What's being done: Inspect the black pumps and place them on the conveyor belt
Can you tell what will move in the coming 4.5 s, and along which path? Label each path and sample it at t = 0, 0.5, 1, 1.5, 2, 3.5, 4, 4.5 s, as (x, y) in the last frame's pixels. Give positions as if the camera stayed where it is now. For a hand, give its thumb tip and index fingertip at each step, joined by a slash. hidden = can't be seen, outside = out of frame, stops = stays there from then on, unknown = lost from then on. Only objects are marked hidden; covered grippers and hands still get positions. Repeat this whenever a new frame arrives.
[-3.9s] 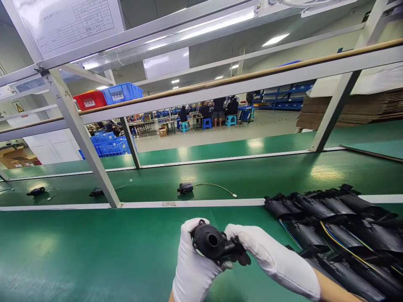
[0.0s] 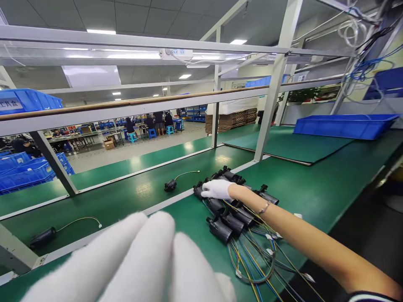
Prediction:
black pump with wires: (220, 230) (221, 232) (175, 234) (131, 260) (130, 251) (165, 148) (182, 163) (89, 204)
right hand: (202, 194)/(205, 192) (213, 220)/(215, 216) (169, 214)/(174, 213) (150, 213)/(156, 221) (169, 219)/(172, 235) (182, 152)/(184, 154) (190, 172)/(192, 170) (191, 188)/(192, 186)

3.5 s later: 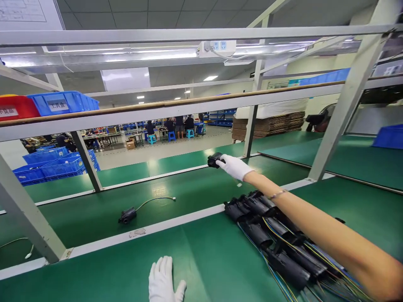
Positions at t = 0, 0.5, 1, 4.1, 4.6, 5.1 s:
black pump with wires: (215, 160) (226, 181) (105, 214) stops
black pump with wires: (234, 211) (234, 211) (233, 210) (96, 277) (97, 282) (107, 295)
right hand: (215, 160)/(217, 163) (221, 184)/(222, 182) (224, 205)/(225, 202) outside unknown

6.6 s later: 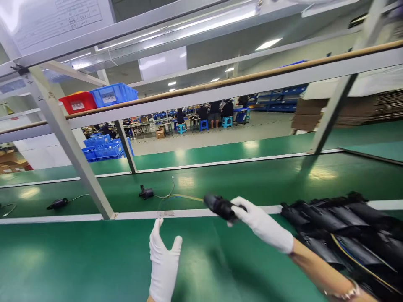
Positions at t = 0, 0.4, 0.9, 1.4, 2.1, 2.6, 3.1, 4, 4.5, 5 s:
black pump with wires: (219, 206) (249, 174) (179, 187) stops
black pump with wires: hidden hidden outside outside (242, 257) (264, 272) (265, 272) (281, 177) (267, 184) (265, 186)
left hand: (174, 235)/(158, 220) (185, 239)/(173, 224) unknown
right hand: (229, 204)/(230, 212) (235, 182)/(237, 180) (272, 207)/(275, 206) (345, 276)/(348, 275) (273, 229)/(269, 247) (322, 277)/outside (303, 264)/(297, 296) (289, 175)/(281, 186) (261, 182)/(263, 180) (312, 237)/(317, 235)

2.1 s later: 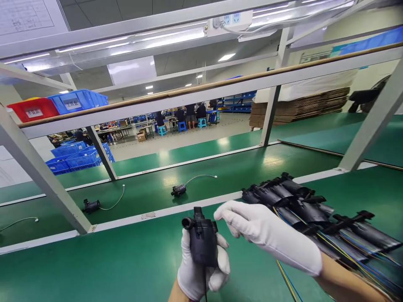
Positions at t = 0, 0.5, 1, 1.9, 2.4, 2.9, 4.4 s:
black pump with wires: (203, 239) (215, 246) (216, 246) (229, 168) (228, 176) stops
black pump with wires: (266, 221) (266, 221) (266, 221) (266, 221) (266, 221) (266, 221) (210, 247)
left hand: (183, 226)/(226, 244) (235, 269)/(203, 226) (224, 265)/(202, 226) (176, 239)/(164, 225) unknown
right hand: (218, 210)/(221, 225) (242, 237)/(246, 262) (233, 231)/(238, 259) (235, 166)/(232, 176) (224, 175)/(226, 172) (259, 213)/(262, 210) (230, 230)/(232, 262)

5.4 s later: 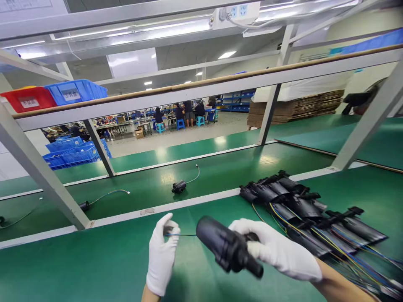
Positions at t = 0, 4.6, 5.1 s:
black pump with wires: (225, 244) (156, 194) (156, 194)

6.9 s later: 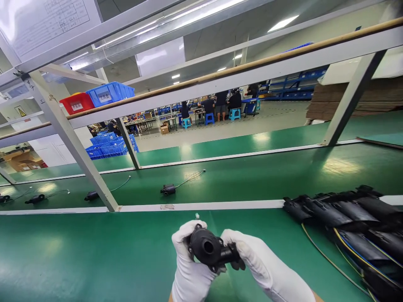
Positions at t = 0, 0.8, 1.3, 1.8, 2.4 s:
black pump with wires: (210, 248) (200, 231) (196, 236) (192, 241) (205, 248)
left hand: (218, 257)/(190, 231) (204, 243)/(203, 225) unknown

